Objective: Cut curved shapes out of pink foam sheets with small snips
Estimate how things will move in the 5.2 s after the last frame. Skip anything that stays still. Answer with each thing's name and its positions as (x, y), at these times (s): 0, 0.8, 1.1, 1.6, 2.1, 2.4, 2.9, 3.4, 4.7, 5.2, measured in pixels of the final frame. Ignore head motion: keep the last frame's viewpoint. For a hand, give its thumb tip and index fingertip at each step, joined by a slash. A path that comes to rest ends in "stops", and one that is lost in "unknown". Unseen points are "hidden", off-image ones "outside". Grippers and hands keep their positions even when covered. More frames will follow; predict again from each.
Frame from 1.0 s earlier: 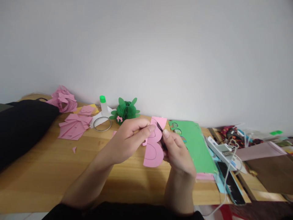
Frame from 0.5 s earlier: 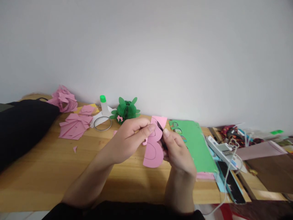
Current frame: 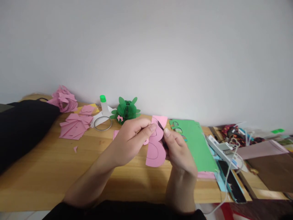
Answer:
pink double-arch foam piece: (156, 142) (155, 143) (156, 142) (161, 140) (163, 139) (163, 141) (160, 142) (159, 145) (153, 153) (152, 155)
small black snips: (163, 137) (163, 136) (163, 136) (162, 123) (161, 121) (161, 121) (161, 123) (161, 126) (162, 135) (162, 135)
left hand: (153, 125)/(141, 140) (153, 124)/(142, 139) (154, 123)/(144, 138) (157, 123)/(149, 139) (157, 123)/(145, 139) (157, 123)/(146, 140) (155, 124)/(145, 140) (154, 123)/(144, 140) (154, 128)/(141, 142) (156, 129)/(139, 141)
right hand: (164, 128)/(163, 149) (162, 127)/(161, 148) (163, 128)/(162, 149) (164, 128)/(159, 145) (161, 129)/(154, 142) (163, 127)/(157, 146) (163, 129)/(153, 145) (163, 130)/(155, 149) (162, 132)/(164, 154) (163, 132)/(166, 155)

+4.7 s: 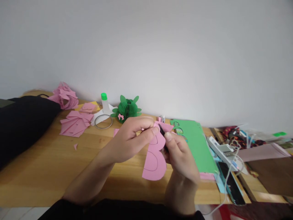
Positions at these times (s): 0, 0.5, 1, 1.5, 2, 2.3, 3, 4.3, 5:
pink double-arch foam piece: (155, 153) (154, 155) (149, 158) (146, 159) (144, 159) (142, 159) (141, 161) (175, 127) (142, 105)
small black snips: (163, 135) (164, 135) (163, 139) (162, 140) (162, 140) (161, 140) (162, 141) (204, 135) (164, 122)
left hand: (156, 127)/(143, 141) (158, 128)/(141, 140) (156, 131)/(140, 142) (156, 131)/(140, 141) (155, 132)/(140, 145) (154, 133)/(138, 144) (156, 134)/(140, 145) (167, 119)/(164, 130) (150, 106)/(149, 113)
right hand: (164, 132)/(165, 154) (166, 132)/(167, 155) (164, 134)/(167, 156) (164, 135)/(167, 159) (163, 135)/(167, 159) (162, 135)/(166, 158) (165, 136)/(168, 160) (190, 134)/(189, 138) (171, 121)/(154, 132)

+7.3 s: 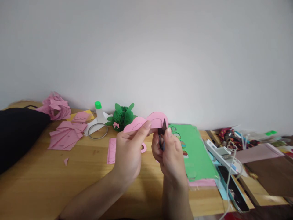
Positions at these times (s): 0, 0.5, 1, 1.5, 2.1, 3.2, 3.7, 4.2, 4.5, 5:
pink double-arch foam piece: (146, 121) (147, 121) (147, 121) (146, 121) (144, 123) (145, 122) (146, 121) (146, 118) (147, 117) (149, 115)
left hand: (151, 121)/(155, 128) (151, 121)/(156, 127) (152, 121)/(156, 126) (151, 121)/(154, 129) (156, 125)/(155, 135) (155, 128)/(155, 142) (157, 126)/(157, 138) (155, 127)/(151, 137) (152, 126)/(151, 134) (153, 124)/(152, 130)
right hand: (167, 127)/(155, 144) (166, 127)/(156, 145) (166, 127)/(157, 146) (165, 128)/(158, 147) (165, 130)/(157, 152) (165, 131)/(159, 152) (164, 132)/(159, 153) (163, 132)/(158, 153) stops

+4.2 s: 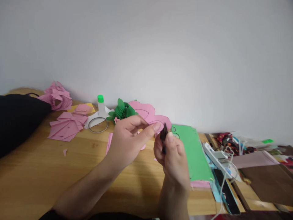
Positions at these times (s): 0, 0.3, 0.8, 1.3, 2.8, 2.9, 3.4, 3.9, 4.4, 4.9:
pink double-arch foam piece: (151, 116) (152, 114) (154, 113) (155, 113) (157, 113) (157, 114) (158, 113) (158, 113) (159, 114) (161, 115)
left hand: (159, 125)/(154, 135) (156, 124)/(155, 132) (157, 122)/(155, 128) (158, 123)/(156, 131) (157, 123)/(155, 128) (156, 123)/(155, 129) stops
right hand: (166, 131)/(159, 151) (167, 132)/(159, 152) (166, 132)/(158, 153) (167, 130)/(158, 152) (163, 132)/(156, 151) (162, 131)/(156, 151) (163, 131)/(156, 151) (164, 129)/(157, 150) (164, 130)/(156, 150) (160, 130)/(156, 151)

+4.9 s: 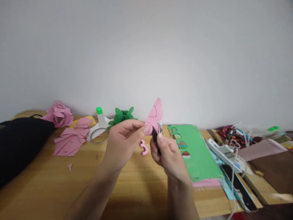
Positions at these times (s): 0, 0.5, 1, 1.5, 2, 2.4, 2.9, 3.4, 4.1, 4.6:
pink double-arch foam piece: (154, 118) (156, 120) (156, 122) (157, 124) (158, 125) (158, 125) (157, 128) (156, 131) (158, 131) (160, 133)
small black snips: (155, 137) (155, 139) (154, 140) (155, 140) (155, 140) (155, 141) (153, 143) stops
left hand: (149, 125)/(150, 131) (149, 130)/(150, 134) (149, 131)/(148, 138) (149, 133)/(148, 140) (150, 133)/(149, 139) (150, 134)/(150, 139) (146, 136)/(145, 143) (146, 137)/(142, 145) (147, 136)/(144, 146) (146, 137)/(143, 148)
right hand: (155, 133)/(155, 153) (157, 134)/(155, 154) (155, 135)/(155, 156) (157, 134)/(156, 155) (157, 135)/(156, 156) (156, 137)/(157, 158) (153, 138)/(156, 159) (153, 139)/(156, 161) (154, 136)/(156, 159) (152, 138)/(156, 161)

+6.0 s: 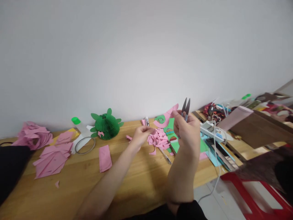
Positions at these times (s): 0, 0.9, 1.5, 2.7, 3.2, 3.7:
pink double-arch foam piece: (168, 116) (149, 133) (121, 104) (133, 111) (133, 112) (132, 114)
small black snips: (185, 110) (160, 121) (127, 126) (133, 123) stops
left hand: (155, 125)/(154, 125) (145, 134)/(144, 139) (115, 114)/(115, 119) (122, 120)/(125, 124) (121, 119)/(124, 124) (119, 119)/(122, 123)
right hand: (172, 109)/(175, 114) (149, 126)/(152, 129) (126, 126)/(128, 138) (134, 118)/(130, 134) (133, 120)/(131, 136) (132, 122)/(133, 138)

